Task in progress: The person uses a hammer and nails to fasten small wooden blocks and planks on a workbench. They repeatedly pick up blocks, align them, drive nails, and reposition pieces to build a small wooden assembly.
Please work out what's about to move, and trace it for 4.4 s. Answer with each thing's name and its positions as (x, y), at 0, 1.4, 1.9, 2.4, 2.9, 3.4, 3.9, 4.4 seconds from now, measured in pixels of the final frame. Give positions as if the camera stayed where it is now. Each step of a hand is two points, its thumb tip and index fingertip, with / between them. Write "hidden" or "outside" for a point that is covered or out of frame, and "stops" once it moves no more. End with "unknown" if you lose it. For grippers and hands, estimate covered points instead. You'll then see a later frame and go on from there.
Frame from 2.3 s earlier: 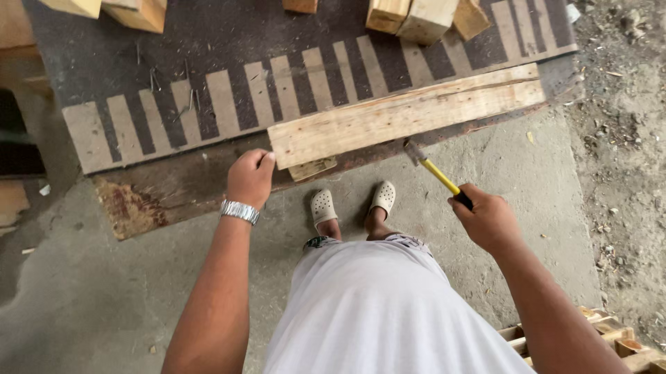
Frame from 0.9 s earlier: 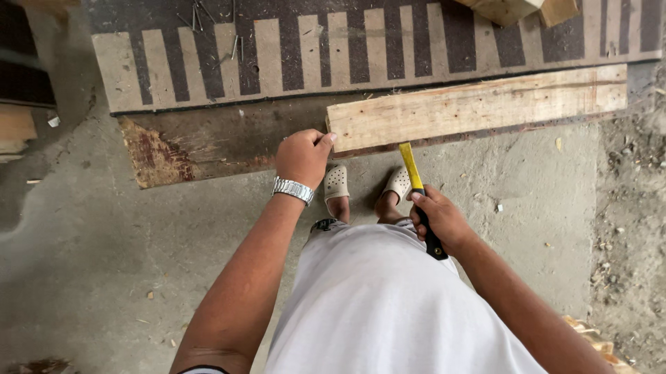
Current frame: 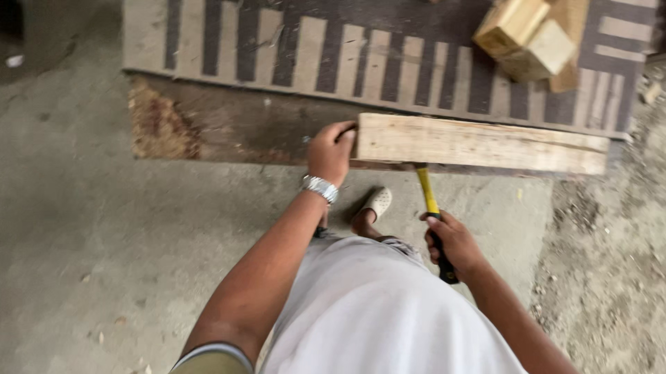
yellow and black claw hammer: (432, 213) (390, 113) (425, 155) stops
long pale wooden plank: (481, 144) (408, 142) (410, 140) (422, 141) stops
left hand: (350, 131)/(350, 121) (315, 120)/(312, 93) (333, 142)/(336, 108) (337, 158)/(343, 113) (339, 161)/(342, 120) (342, 162)/(342, 120) (344, 156)/(345, 112) (343, 152)/(347, 103)
right hand: (430, 221)/(421, 221) (386, 173)/(396, 151) (377, 176)/(380, 156) (344, 163)/(343, 108) (343, 167)/(341, 108) (346, 163)/(345, 107) (355, 155)/(354, 105) (363, 162)/(361, 107)

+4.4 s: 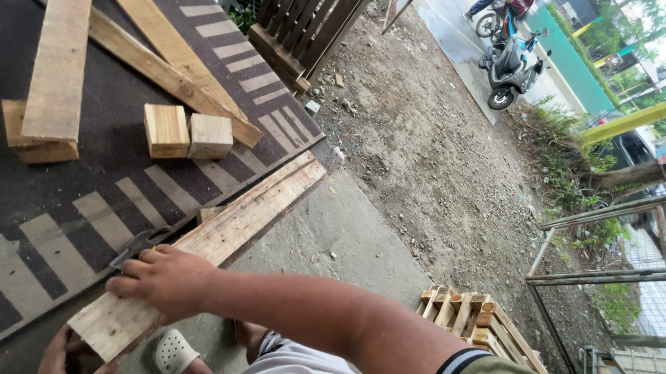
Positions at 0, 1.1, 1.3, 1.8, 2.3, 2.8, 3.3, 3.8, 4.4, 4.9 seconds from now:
long pale wooden plank: (206, 247) (235, 232) stops
small weathered wooden block: (83, 358) (136, 315) (135, 314) (133, 318) (132, 318) (131, 318) (134, 316) (136, 315) (130, 318) (130, 319)
left hand: (130, 335)/(93, 285) (171, 321)/(115, 279) (173, 321)/(117, 279) (177, 321)/(115, 281) (174, 323)/(113, 280) (173, 321)/(111, 280) (178, 317)/(114, 278) (177, 319)/(116, 278) stops
right hand: (159, 324)/(102, 286) (205, 289)/(153, 253) (208, 291)/(156, 251) (207, 292)/(155, 251) (221, 282)/(169, 242) stops

